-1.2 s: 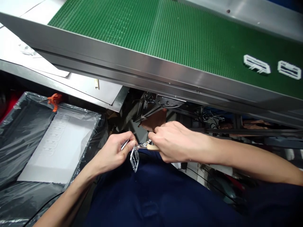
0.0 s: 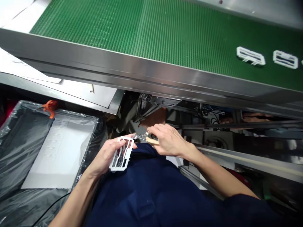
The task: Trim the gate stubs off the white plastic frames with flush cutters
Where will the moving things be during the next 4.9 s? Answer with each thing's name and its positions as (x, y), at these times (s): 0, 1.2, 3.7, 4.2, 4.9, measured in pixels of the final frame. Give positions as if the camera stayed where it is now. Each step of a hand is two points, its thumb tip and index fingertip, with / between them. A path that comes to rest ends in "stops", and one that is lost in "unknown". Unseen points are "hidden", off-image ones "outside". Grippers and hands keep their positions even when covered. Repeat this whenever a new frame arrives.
flush cutters with tan handles: (147, 138) (147, 137) (263, 30) (275, 33) outside
bunch of white plastic frames: (117, 159) (121, 156) hidden hidden (128, 149)
white plastic frame: (250, 55) (250, 55) (250, 55) (249, 52) (276, 15)
left hand: (127, 140)/(135, 145) (131, 137)/(138, 134) unknown
right hand: (150, 141)/(149, 134) (151, 137)/(150, 133) (258, 43)/(261, 43) (250, 60)/(258, 52) (265, 43)/(280, 34)

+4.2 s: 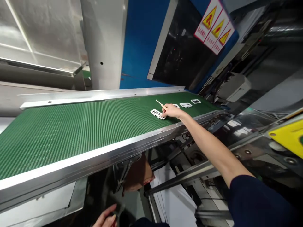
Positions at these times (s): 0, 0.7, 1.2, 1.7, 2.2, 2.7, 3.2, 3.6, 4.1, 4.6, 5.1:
flush cutters with tan handles: (161, 105) (158, 110) (120, 191) (122, 199) (129, 188) (121, 202) (117, 221) (120, 223) outside outside outside
white plastic frame: (158, 114) (145, 123) outside outside (103, 226) outside outside outside outside stops
right hand: (161, 116)/(162, 112) (150, 127)/(153, 123) (113, 217)/(118, 205) outside/(118, 217) (117, 206)/(121, 202) (117, 220)/(119, 217) outside outside (146, 226)/(140, 225) (148, 222)/(144, 221) (147, 219)/(146, 217)

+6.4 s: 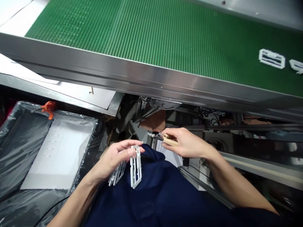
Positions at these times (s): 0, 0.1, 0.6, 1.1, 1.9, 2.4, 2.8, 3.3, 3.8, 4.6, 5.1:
flush cutters with tan handles: (162, 138) (158, 140) (149, 143) (148, 145) (147, 144) (147, 142) (148, 133) (154, 125) (156, 123) (129, 146) (73, 107)
bunch of white plastic frames: (117, 173) (117, 166) (121, 167) (120, 167) (121, 168) (121, 170) (125, 149) (112, 161) (118, 161) (130, 168) (52, 136)
white plastic frame: (136, 166) (124, 160) (121, 159) (120, 160) (121, 158) (120, 160) (131, 150) (138, 148) (141, 146) hidden hidden
left hand: (135, 149)/(139, 143) (128, 141)/(136, 139) (125, 141)/(136, 138) (124, 142)/(135, 139) (125, 140)/(136, 138) (123, 141)/(134, 139) (139, 144)/(135, 133) (125, 138)/(120, 142) (128, 137)/(125, 140) unknown
right hand: (164, 145)/(166, 143) (160, 145)/(160, 142) (153, 147)/(151, 140) (152, 146)/(153, 145) (150, 146)/(150, 141) (149, 144)/(151, 145) (140, 144)/(144, 144) (145, 138)/(148, 133) (148, 136)/(151, 131) (129, 152)/(129, 154) (71, 109)/(75, 103)

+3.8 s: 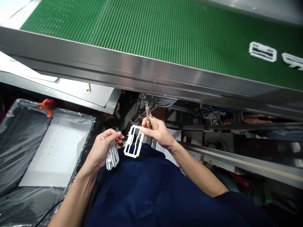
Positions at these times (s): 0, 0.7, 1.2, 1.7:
flush cutters with tan handles: (150, 119) (124, 142) (69, 104) (57, 93)
bunch of white plastic frames: (112, 156) (124, 164) (47, 132) hidden
right hand: (141, 132)/(145, 127) (124, 149)/(124, 150) (67, 106)/(71, 100) (60, 96)/(54, 84)

